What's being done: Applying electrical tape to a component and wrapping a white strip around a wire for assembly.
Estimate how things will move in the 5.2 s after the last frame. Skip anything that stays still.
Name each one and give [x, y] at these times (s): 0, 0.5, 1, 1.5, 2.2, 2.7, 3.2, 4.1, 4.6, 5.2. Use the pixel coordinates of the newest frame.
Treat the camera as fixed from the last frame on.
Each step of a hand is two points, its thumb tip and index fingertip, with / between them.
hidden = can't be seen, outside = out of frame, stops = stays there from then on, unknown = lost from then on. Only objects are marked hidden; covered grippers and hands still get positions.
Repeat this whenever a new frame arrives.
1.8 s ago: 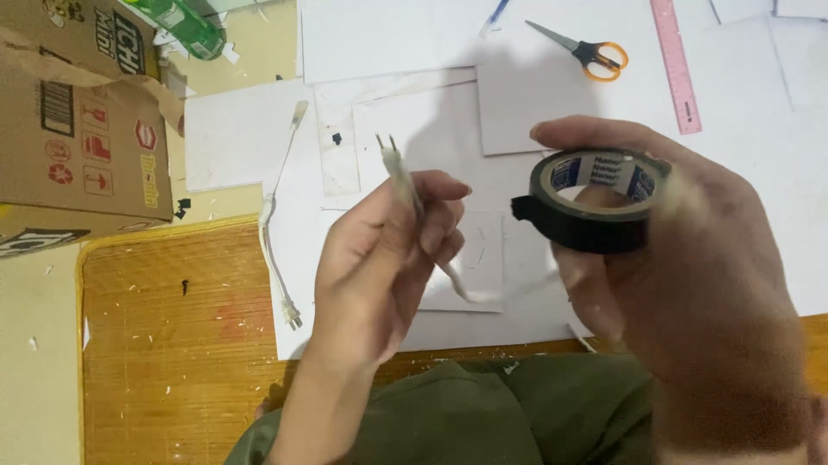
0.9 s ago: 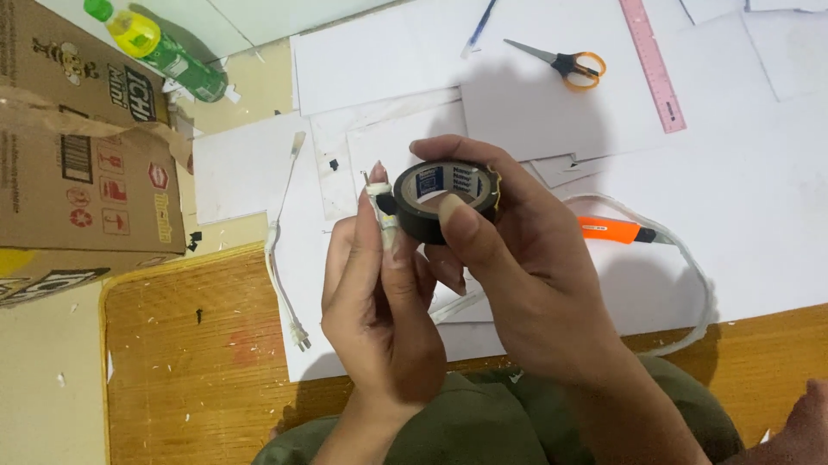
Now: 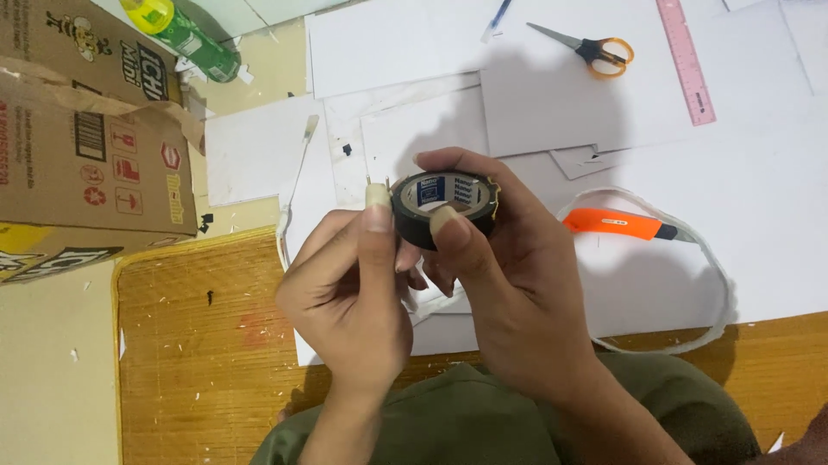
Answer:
black electrical tape roll: [442, 208] [429, 214] [429, 215] [464, 185] [455, 183] [472, 173] [454, 180] [318, 182] [359, 187] [353, 202]
white LED strip with two-pin connector: [440, 305] [601, 197] [589, 192] [442, 285] [440, 272] [442, 263] [459, 302] [564, 232] [551, 236] [598, 244]
left hand: [381, 216]/[415, 258] [370, 213]/[368, 205] [354, 221]/[357, 206] [374, 221]/[387, 201] [381, 218]/[383, 207] [381, 218]/[375, 216] [403, 232]/[381, 193] [369, 209]/[302, 149] [374, 207]/[326, 169] [357, 225]/[344, 171]
right hand: [445, 224]/[421, 164] [427, 228]/[410, 179] [403, 251]/[420, 172] [459, 205]/[450, 137] [442, 220]/[446, 131] [449, 201]/[472, 127] [475, 181]/[439, 138] [411, 263]/[403, 205] [412, 248]/[418, 182] [440, 235]/[408, 258]

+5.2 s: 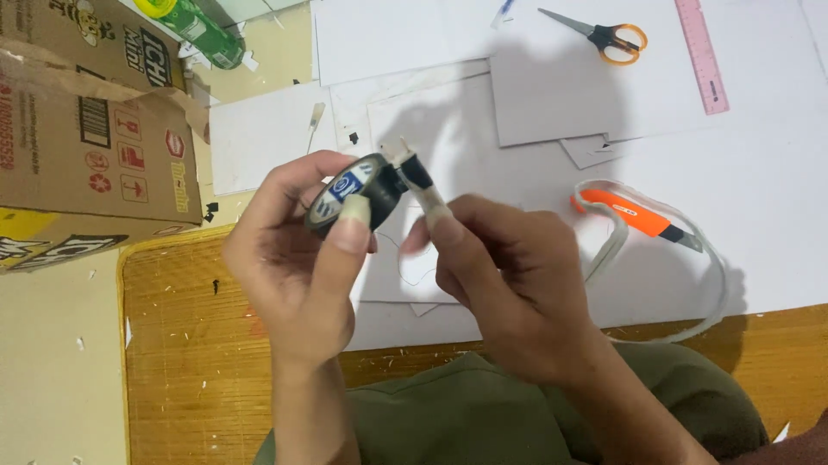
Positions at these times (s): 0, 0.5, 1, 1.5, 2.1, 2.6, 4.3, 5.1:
black electrical tape roll: [354, 196] [363, 212] [374, 239] [374, 241] [369, 271] [370, 248] [396, 220] [355, 218]
white LED strip with two-pin connector: [613, 243] [598, 265] [624, 268] [614, 277] [624, 275] [641, 275] [538, 215] [519, 224]
orange-handled scissors: [602, 36] [602, 36] [602, 36] [602, 36] [602, 36] [602, 36] hidden [604, 66]
left hand: [359, 221]/[345, 163] [396, 248]/[341, 188] [412, 278]/[369, 185] [389, 270]/[389, 200] [377, 314]/[390, 221] [374, 279]/[409, 196] [418, 245]/[397, 199] [351, 196]/[357, 212]
right hand: [446, 231]/[412, 255] [461, 212]/[442, 262] [493, 185]/[439, 267] [456, 214]/[448, 257] [441, 250]/[444, 271] [428, 223]/[433, 245] [609, 52]/[615, 41] [589, 93]/[606, 71]

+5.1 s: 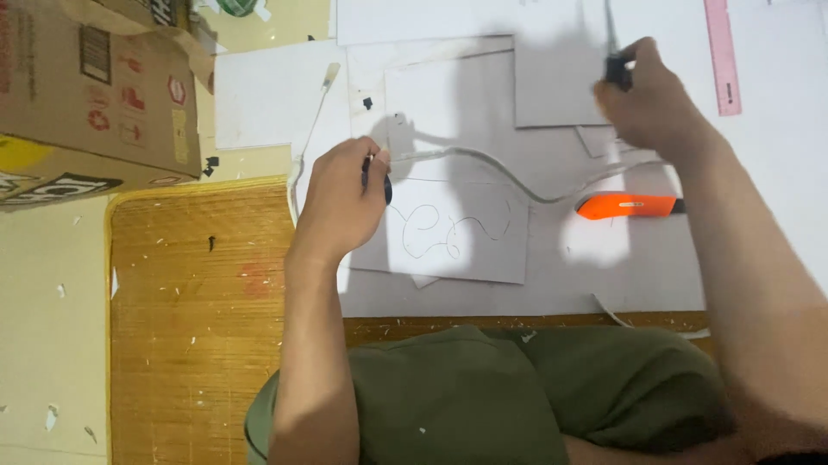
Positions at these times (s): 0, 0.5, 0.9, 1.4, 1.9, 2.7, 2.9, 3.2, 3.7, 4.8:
black electrical tape roll: [379, 181] outside outside outside hidden outside outside outside outside outside
white LED strip with two-pin connector: [537, 199] outside outside outside outside outside outside outside outside outside
orange-handled scissors: [617, 67] [509, 376] outside outside outside [686, 443] [662, 421] [642, 434] outside outside
left hand: [378, 158]/[380, 175] outside outside outside unknown
right hand: [603, 90]/[620, 72] [444, 451]/[459, 448] outside outside outside outside outside outside outside outside

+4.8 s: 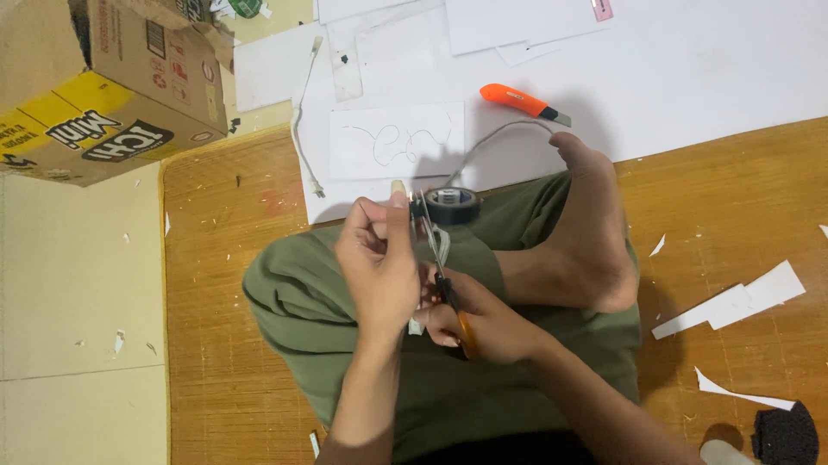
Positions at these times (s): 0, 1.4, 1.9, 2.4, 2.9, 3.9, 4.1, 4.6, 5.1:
black electrical tape roll: [452, 205] [511, 166] [511, 166] [511, 166] [469, 117] [405, 43] [411, 40] [403, 54] [411, 47]
white LED strip with two-pin connector: [442, 239] [462, 177] [438, 245] [450, 251] [460, 229] [413, 195] [401, 188] [419, 178] [419, 178]
orange-handled scissors: [442, 284] [453, 246] [539, 176] [467, 111] [462, 97] stops
left hand: [398, 197]/[403, 231] [419, 170]/[424, 193] [383, 171]/[420, 182] [400, 167]/[423, 184] [401, 125]/[416, 142] [342, 79]/[344, 92] [226, 58]/[244, 75] [390, 95]/[382, 56] [407, 88]/[409, 70]
right hand: [414, 310]/[434, 313] [428, 255]/[456, 302] [516, 161]/[520, 181] [467, 136]/[492, 114] [523, 180]/[539, 171] [447, 36]/[414, 76] [447, 35]/[412, 72] [430, 47]/[410, 83] [427, 42]/[412, 83]

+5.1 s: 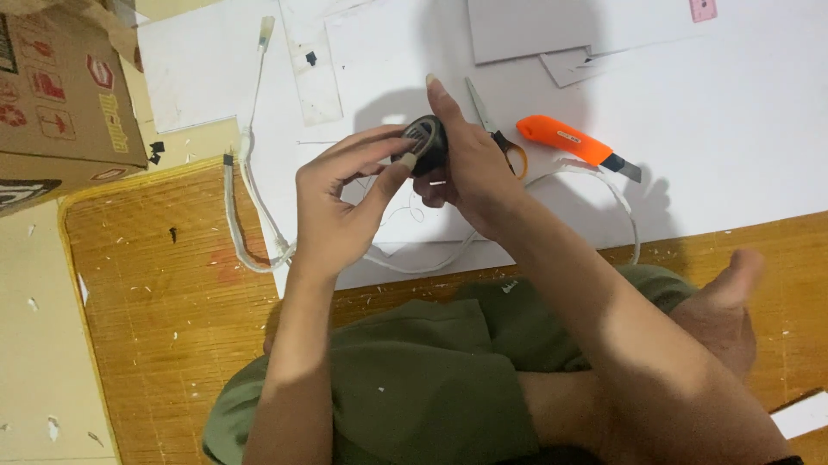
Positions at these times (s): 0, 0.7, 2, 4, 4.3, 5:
black electrical tape roll: [422, 145] [415, 152] hidden hidden outside hidden
white LED strip with two-pin connector: [427, 270] [427, 270] [430, 273] [519, 106] [549, 188] [578, 73]
left hand: [407, 171]/[410, 143] [396, 151]/[398, 185] [242, 192]/[197, 196] [113, 134]/[149, 116] [319, 139]/[334, 114] [407, 198]/[408, 205]
right hand: [439, 87]/[413, 151] [415, 102]/[390, 166] [460, 89]/[424, 139] unknown

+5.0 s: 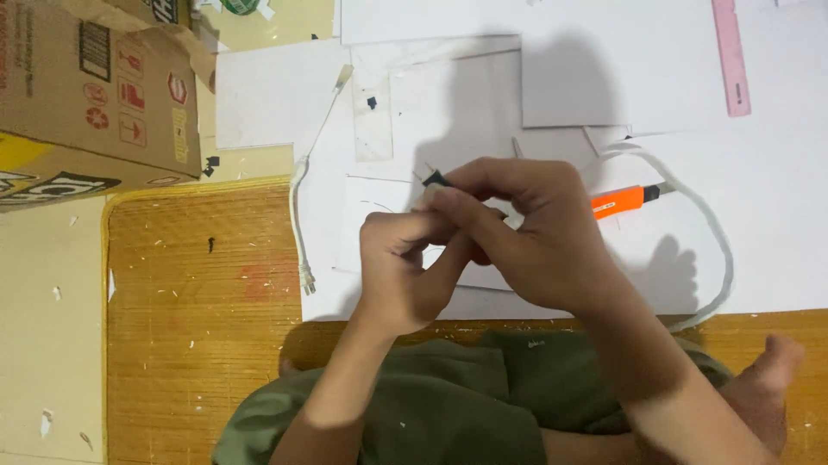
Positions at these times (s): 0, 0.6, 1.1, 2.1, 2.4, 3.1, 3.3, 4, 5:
white LED strip with two-pin connector: [634, 150] [621, 150] [587, 150] [588, 156] [590, 160] [477, 314] [465, 334] [542, 187] [501, 243]
left hand: [475, 240]/[478, 247] [440, 208]/[443, 218] [356, 193]/[370, 192] [309, 178]/[309, 182] [303, 162]/[327, 137] [273, 171]/[282, 157] [294, 178]/[290, 167] [441, 191]/[426, 213] [375, 183]/[386, 171]
right hand: [443, 206]/[433, 209] [471, 228]/[471, 247] [452, 244]/[465, 250] [440, 254]/[438, 231] [447, 231]/[433, 213] [434, 277]/[420, 289] [414, 295]/[413, 333] [438, 231]/[439, 237] [448, 217]/[453, 193]

